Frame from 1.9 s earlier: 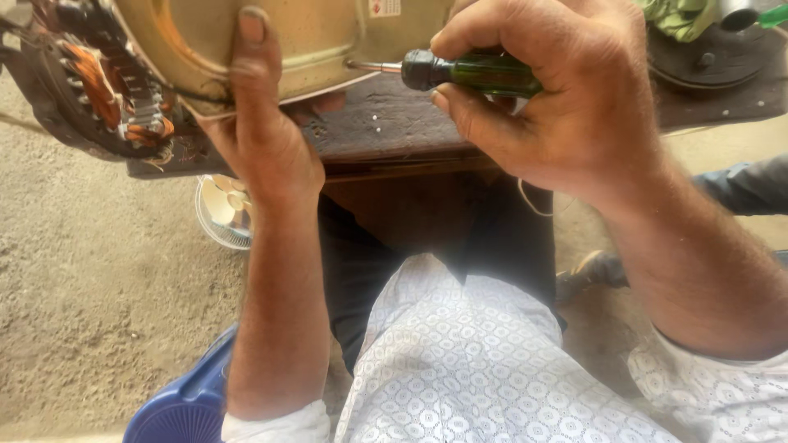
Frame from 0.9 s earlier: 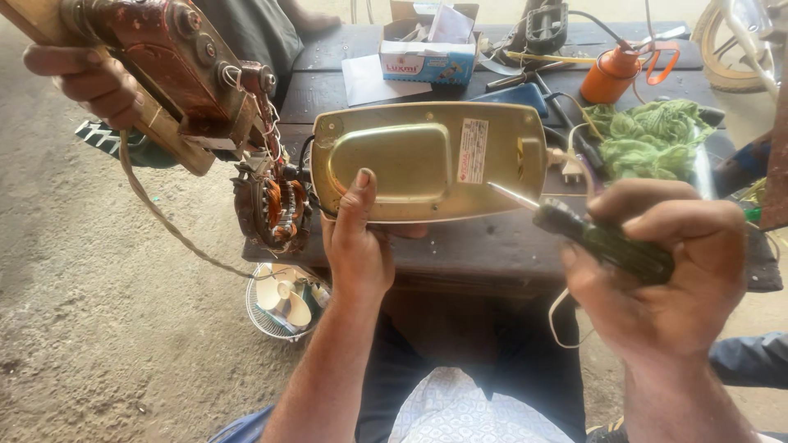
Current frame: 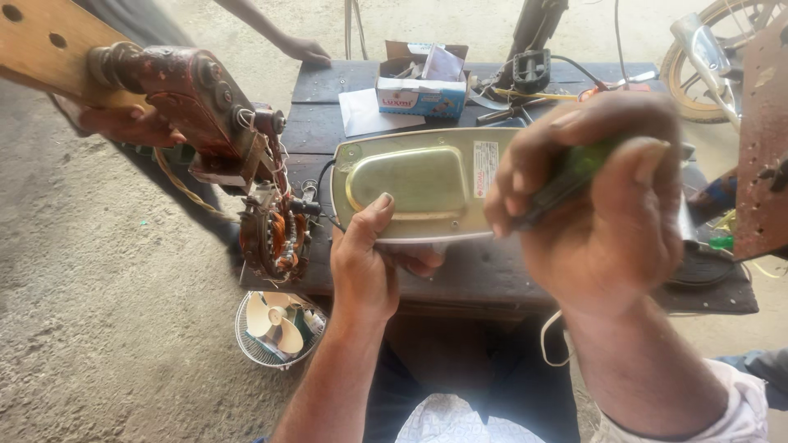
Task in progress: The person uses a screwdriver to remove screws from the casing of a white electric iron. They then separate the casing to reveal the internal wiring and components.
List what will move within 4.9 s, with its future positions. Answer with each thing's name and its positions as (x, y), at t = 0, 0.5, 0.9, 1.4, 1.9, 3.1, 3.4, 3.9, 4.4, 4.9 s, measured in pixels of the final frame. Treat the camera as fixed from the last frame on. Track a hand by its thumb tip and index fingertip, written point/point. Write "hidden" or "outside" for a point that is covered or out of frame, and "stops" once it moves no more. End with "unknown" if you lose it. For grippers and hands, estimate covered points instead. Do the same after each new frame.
white electric iron with metal base plate: (433, 185) (437, 173) (470, 171) (551, 197) (573, 204) (552, 199) (551, 203) (567, 221) stops
small dark green screwdriver with black collar: (566, 185) (605, 168) (771, 212) outside outside (762, 268) (722, 302) outside outside outside
left hand: (381, 201)/(417, 197) (354, 197)/(354, 134) (386, 164)/(417, 91) (490, 163)/(545, 114) (524, 173)/(595, 145) (508, 171)/(554, 156) (513, 183)/(574, 144) (521, 188)/(578, 149) (528, 196)/(579, 147) (516, 194)/(562, 163)
right hand: (639, 137)/(577, 148) (709, 149)/(614, 138) outside outside outside/(787, 289) outside (764, 293)/(730, 283) outside outside outside

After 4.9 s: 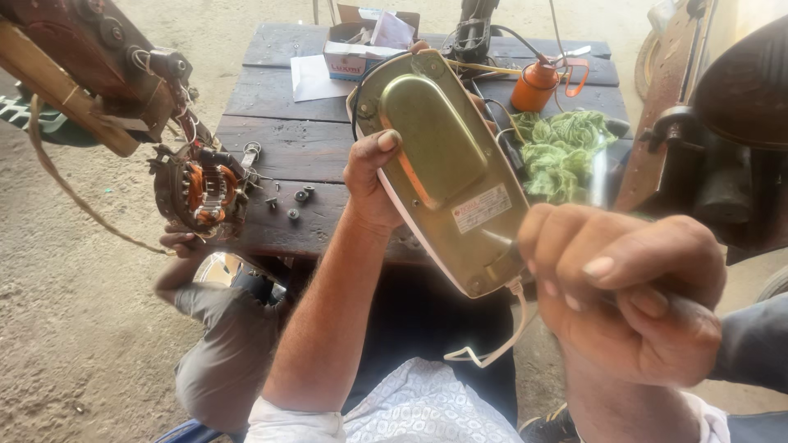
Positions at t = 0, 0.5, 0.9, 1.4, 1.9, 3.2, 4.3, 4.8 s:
white electric iron with metal base plate: (443, 170) (429, 155) (432, 154) (439, 152) (373, 147) (420, 180) (419, 188) (426, 184)
small dark green screwdriver with black collar: (585, 281) (490, 208) (481, 195) (489, 183) (506, 169) (491, 187) stops
long screwdriver with bright green handle: hidden hidden hidden hidden hidden (238, 309) (435, 365) (453, 280)
left hand: (387, 136)/(443, 110) (385, 129)/(446, 82) (391, 129)/(451, 94) (402, 123)/(453, 103) (302, 137)/(347, 70) (329, 280)/(340, 261) (381, 266)/(383, 215) (405, 208)/(395, 183)
right hand: (642, 293)/(598, 277) (551, 188)/(505, 174) (539, 162)/(494, 148) (552, 142)/(503, 111) (522, 167)/(510, 158) (311, 333)/(309, 282) (415, 385)/(420, 343) (454, 297)/(461, 275)

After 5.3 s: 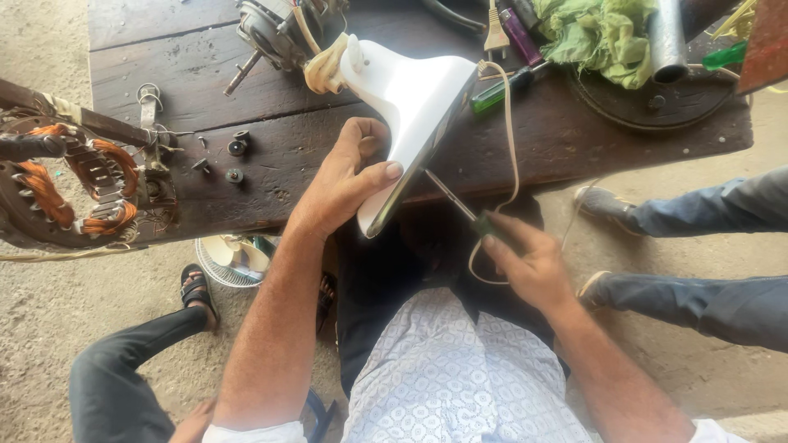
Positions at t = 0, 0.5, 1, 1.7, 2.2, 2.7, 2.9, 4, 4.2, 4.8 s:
long screwdriver with bright green handle: (483, 225) (482, 226) (491, 225) (489, 225) (489, 223) (497, 216) (490, 226) (491, 214) (484, 220) (482, 216)
left hand: (394, 166)/(378, 129) (395, 174)/(372, 101) (391, 209)/(399, 94) (387, 206)/(396, 91) (389, 203)/(394, 89) (392, 208)/(395, 94) (389, 210)/(396, 95) (383, 201)/(387, 95) stops
right hand: (486, 242)/(487, 214) (484, 241)/(487, 215) (490, 240)/(495, 214) (517, 241)/(500, 232) (509, 233)/(496, 233) (529, 238)/(541, 213) (522, 234)/(503, 236) (536, 227)/(520, 216) (521, 232)/(503, 230) (526, 228)/(509, 228)

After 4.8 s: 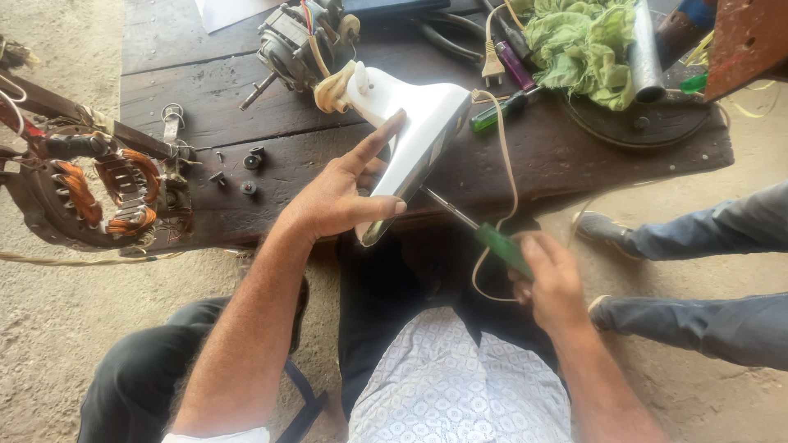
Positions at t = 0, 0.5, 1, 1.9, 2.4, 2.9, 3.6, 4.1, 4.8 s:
left hand: (389, 212)/(393, 114) (391, 212)/(397, 112) (393, 210)/(398, 111) (394, 209)/(407, 122) stops
right hand: (528, 244)/(512, 245) (542, 244)/(533, 238) (531, 252)/(537, 240) (525, 256)/(528, 244) (514, 260)/(511, 239) (509, 265)/(511, 243) (529, 248)/(525, 240) (505, 260)/(520, 243) (541, 254)/(528, 243)

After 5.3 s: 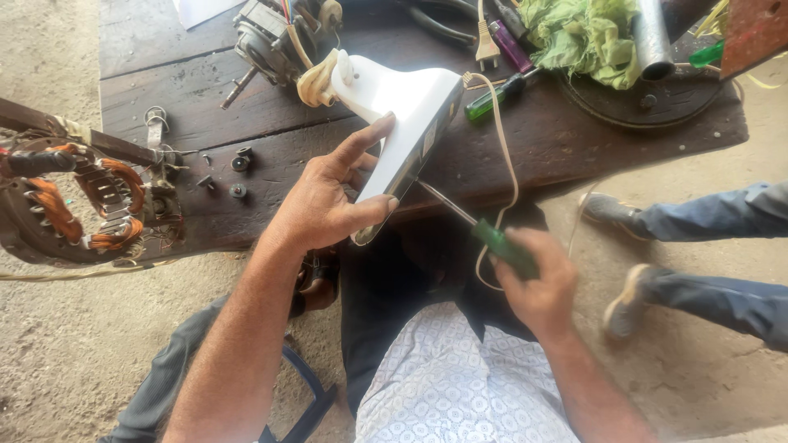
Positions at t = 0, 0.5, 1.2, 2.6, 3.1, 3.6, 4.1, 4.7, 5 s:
long screwdriver with bright green handle: (481, 229) (478, 232) (483, 231) (490, 223) (490, 225) (495, 218) (552, 201) (541, 120) (545, 113)
left hand: (379, 211)/(387, 119) (381, 212)/(389, 120) (376, 215)/(386, 121) (400, 211)/(421, 141) (421, 205)/(420, 176) (422, 201)/(416, 181) (426, 193)/(419, 178) (426, 196)/(422, 176) (423, 199)/(420, 172)
right hand: (494, 257)/(509, 230) (502, 241)/(488, 239) (489, 254)/(506, 226) (494, 235)/(505, 218) (487, 235)/(502, 220) (492, 232)/(505, 210) (546, 218)/(562, 202) (539, 134)/(552, 113) (542, 128)/(559, 107)

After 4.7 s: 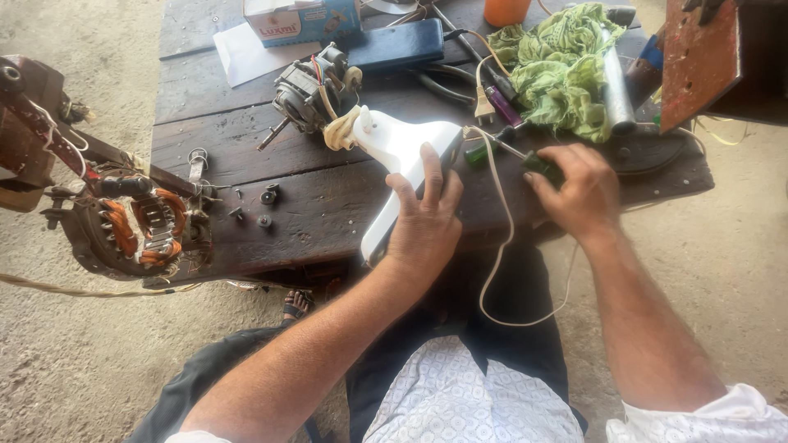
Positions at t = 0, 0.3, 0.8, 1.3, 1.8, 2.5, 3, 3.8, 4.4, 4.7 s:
long screwdriver with bright green handle: (532, 161) (535, 156) (534, 155) (534, 157) (534, 157) (535, 158) (533, 162) (516, 149) stops
left hand: (427, 225)/(425, 206) (425, 227)/(423, 202) (425, 228)/(422, 209) (426, 232)/(425, 209) (428, 229)/(425, 204) (441, 214)/(435, 196) (293, 192)/(287, 191) (389, 264)/(359, 228) (371, 273)/(362, 269) (372, 271)/(362, 268)
right hand: (531, 174)/(542, 156) (533, 169)/(547, 151) (531, 168)/(547, 149) (530, 168)/(548, 151) (530, 168)/(549, 155) (533, 168)/(553, 157) (534, 176)/(550, 164) (467, 186)/(474, 163) (464, 173)/(453, 158) (463, 164)/(463, 150)

